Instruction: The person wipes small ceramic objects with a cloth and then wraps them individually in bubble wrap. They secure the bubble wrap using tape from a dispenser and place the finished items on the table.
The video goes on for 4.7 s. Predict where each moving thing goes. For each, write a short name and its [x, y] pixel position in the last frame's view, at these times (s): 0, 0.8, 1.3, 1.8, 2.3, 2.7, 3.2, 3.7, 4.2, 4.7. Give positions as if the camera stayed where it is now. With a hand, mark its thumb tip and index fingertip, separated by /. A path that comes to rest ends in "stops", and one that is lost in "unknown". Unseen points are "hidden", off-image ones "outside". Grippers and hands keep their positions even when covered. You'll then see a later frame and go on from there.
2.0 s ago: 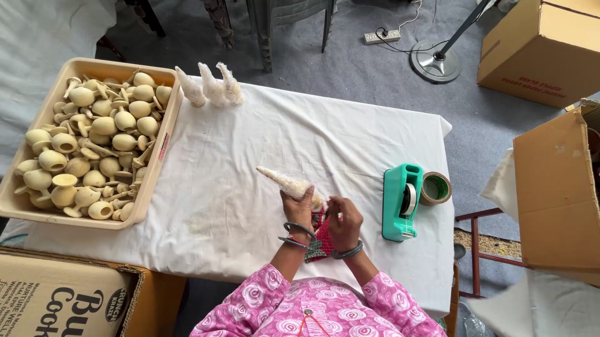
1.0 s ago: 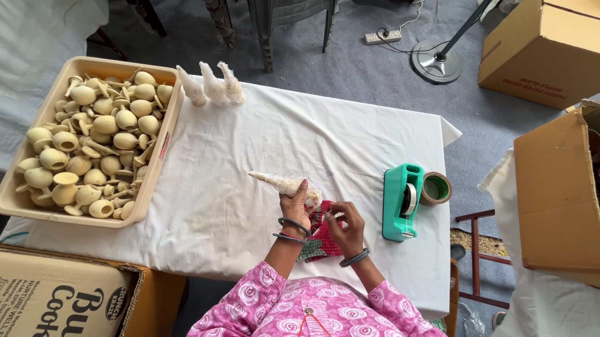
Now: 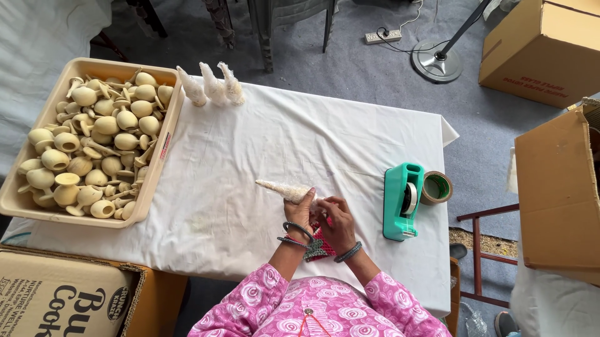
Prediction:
bubble-wrapped pointed ornament: [291, 192] [301, 183] [304, 184] [304, 184] [311, 188] [315, 194] [325, 196] [330, 192] [330, 190] [324, 190]
left hand: [312, 189]/[299, 186] [321, 194]/[311, 183] [322, 196]/[314, 193] [320, 198]/[309, 191] [320, 204]/[316, 191] [321, 210]/[320, 197] [327, 215]/[316, 196] [300, 194]/[325, 189] [331, 211]/[332, 196] [324, 211]/[326, 198]
right hand: [319, 214]/[318, 200] [319, 206]/[327, 194] [320, 207]/[320, 205] [325, 210]/[338, 193] [330, 199]/[329, 202] [329, 207]/[329, 209] [329, 217]/[321, 214] [336, 204]/[327, 195] [332, 208]/[331, 197] [341, 221]/[344, 203]

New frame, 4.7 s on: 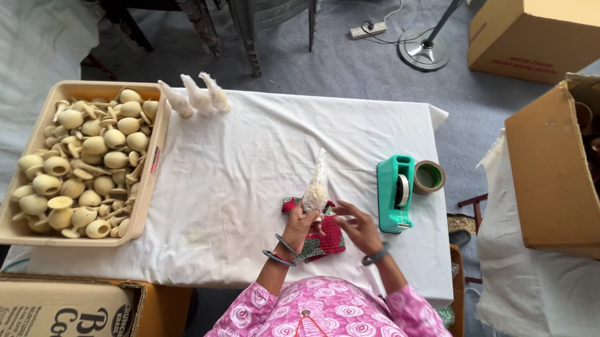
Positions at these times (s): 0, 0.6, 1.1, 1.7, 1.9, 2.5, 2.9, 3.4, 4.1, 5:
bubble-wrapped pointed ornament: [316, 190] [313, 180] [312, 181] [314, 182] [315, 183] [320, 189] [324, 190] [331, 192] stops
left hand: [317, 211]/[319, 198] [315, 201]/[316, 192] [315, 200]/[316, 195] [316, 201]/[317, 197] [317, 201]/[318, 197] [322, 207]/[324, 200] [328, 211]/[312, 191] [332, 215]/[318, 194] [329, 212]/[329, 196] [320, 211]/[327, 212]
right hand: [336, 219]/[338, 202] [408, 213]/[407, 215] [405, 212]/[404, 213] [406, 231]/[406, 229] [404, 230]/[403, 230] [378, 227]/[376, 227] [325, 206]/[326, 205] [330, 210]/[338, 208] [333, 210]/[337, 210] [343, 211]/[349, 207]

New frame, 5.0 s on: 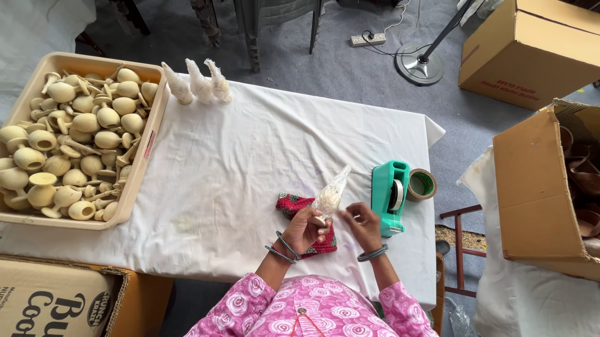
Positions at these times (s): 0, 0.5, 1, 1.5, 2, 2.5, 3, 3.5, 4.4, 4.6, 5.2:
bubble-wrapped pointed ornament: [330, 197] [340, 193] [329, 187] [288, 177] [266, 168] [256, 125] [200, 80] [191, 73] [194, 77] [192, 98] [192, 98]
red and green patterned cloth: [317, 235] [317, 235] [317, 235] [317, 235] [317, 235] [317, 235] [317, 235] hidden hidden hidden [311, 210]
left hand: [320, 211]/[326, 212] [322, 204]/[312, 192] [322, 215]/[318, 199] [285, 203]/[290, 199] [264, 196]/[249, 172] [236, 210]/[239, 212] [234, 206]/[239, 211] [244, 210]/[246, 215] [244, 211]/[246, 216] [242, 209]/[245, 214] [229, 207]/[234, 212]
right hand: [341, 213]/[346, 210] [343, 201]/[338, 190] [326, 200]/[327, 182] [307, 181]/[301, 171] [275, 180]/[286, 163] [263, 137]/[274, 126] [211, 105]/[219, 91] [200, 100]/[210, 90] [207, 101]/[213, 87] [214, 111]/[221, 100] [309, 203]/[314, 197]

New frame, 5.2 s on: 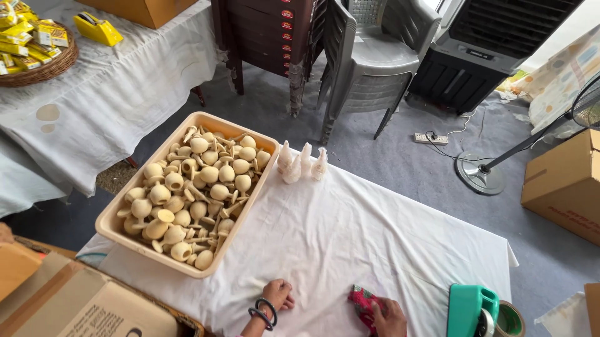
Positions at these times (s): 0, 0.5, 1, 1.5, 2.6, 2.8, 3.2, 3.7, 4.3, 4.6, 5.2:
red and green patterned cloth: [365, 306] [369, 306] [387, 286] [372, 311] [372, 286] [375, 299] [382, 298] [373, 290] [366, 303] [371, 286] [373, 313]
cream goblet-shaped piece: [158, 226] [158, 226] [157, 231] hidden [405, 317] [387, 302] [371, 282] [353, 260] [376, 291] [368, 279] [371, 301]
left hand: [290, 284]/[293, 289] [255, 246]/[256, 251] [167, 234]/[149, 225] [172, 225]/[167, 207] [393, 299]/[389, 297] [379, 291]/[380, 292] [388, 289]/[391, 294] [341, 253]/[349, 262] [373, 287]/[376, 297] [364, 272]/[372, 282] [373, 298]/[373, 312]
right hand: [372, 302]/[377, 296] [381, 313]/[385, 305] [393, 298]/[396, 296] [376, 322]/[385, 305] [403, 285]/[398, 285] [403, 300]/[400, 291] [410, 320]/[416, 311] [398, 279]/[392, 276] [392, 275]/[374, 273] [383, 303]/[391, 287] [389, 299]/[383, 286]

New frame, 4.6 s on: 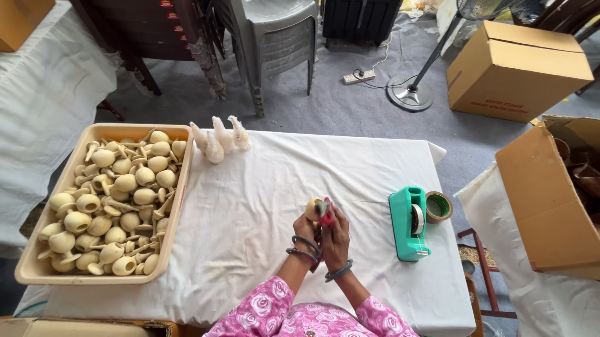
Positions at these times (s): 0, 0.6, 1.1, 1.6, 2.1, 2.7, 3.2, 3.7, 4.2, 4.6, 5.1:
red and green patterned cloth: [325, 217] [333, 239] [328, 229] [320, 229] [325, 242] [331, 240] [338, 234] [311, 222] [311, 212] [327, 220] [334, 215]
cream goblet-shaped piece: [315, 211] [321, 227] [319, 223] [312, 213] [315, 220] [320, 217] [305, 217] [310, 215] [315, 213] [320, 212] [324, 211]
left hand: [311, 206]/[320, 212] [323, 224]/[325, 236] [330, 223]/[319, 215] [313, 209]/[311, 199] [326, 218]/[312, 216] [332, 227]/[321, 208] [316, 223]/[306, 210] [323, 238]/[326, 229] [317, 222]/[317, 214] [328, 213]/[318, 197] [335, 219]/[317, 202]
right hand: [326, 222]/[329, 206] [327, 217]/[321, 209] [328, 205]/[329, 212] [315, 228]/[317, 218] [322, 233]/[321, 224] [327, 230]/[325, 220] [339, 250]/[346, 227] [320, 230]/[324, 218] [318, 234]/[319, 221] [316, 231]/[321, 219] [322, 223]/[328, 211]

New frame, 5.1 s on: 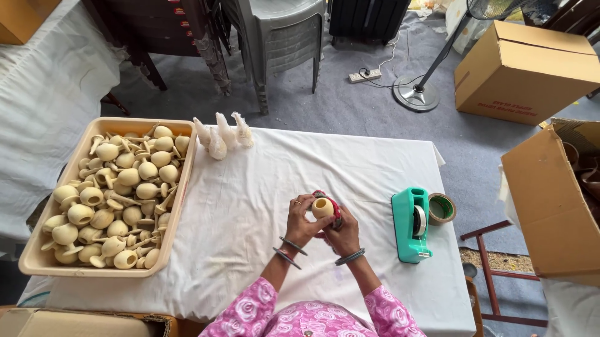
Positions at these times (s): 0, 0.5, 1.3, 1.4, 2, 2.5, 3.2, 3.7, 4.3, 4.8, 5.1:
red and green patterned cloth: [333, 213] [331, 202] [322, 206] [323, 216] [325, 252] [332, 236] [326, 231] [324, 231] [327, 207] [330, 235] [344, 222]
cream goblet-shaped piece: [322, 210] [324, 211] [314, 210] [315, 212] [315, 217] [313, 218] [323, 204] [323, 200] [308, 203] [304, 200] [320, 209]
left hand: [333, 217]/[316, 200] [336, 223]/[322, 200] [321, 223]/[313, 197] [318, 224]/[315, 199] [318, 227]/[321, 201] [324, 231]/[315, 211] [335, 209]/[321, 196] [336, 209]/[325, 188] [304, 196]/[313, 200] [308, 202]/[298, 194] [328, 214]/[318, 195]
right hand: [321, 221]/[326, 210] [318, 219]/[324, 210] [323, 225]/[326, 207] [321, 227]/[325, 211] [323, 239]/[319, 226] [334, 232]/[332, 220] [323, 220]/[328, 214] [323, 213]/[328, 205] [332, 211]/[332, 201] [337, 215]/[335, 211] [326, 222]/[332, 201]

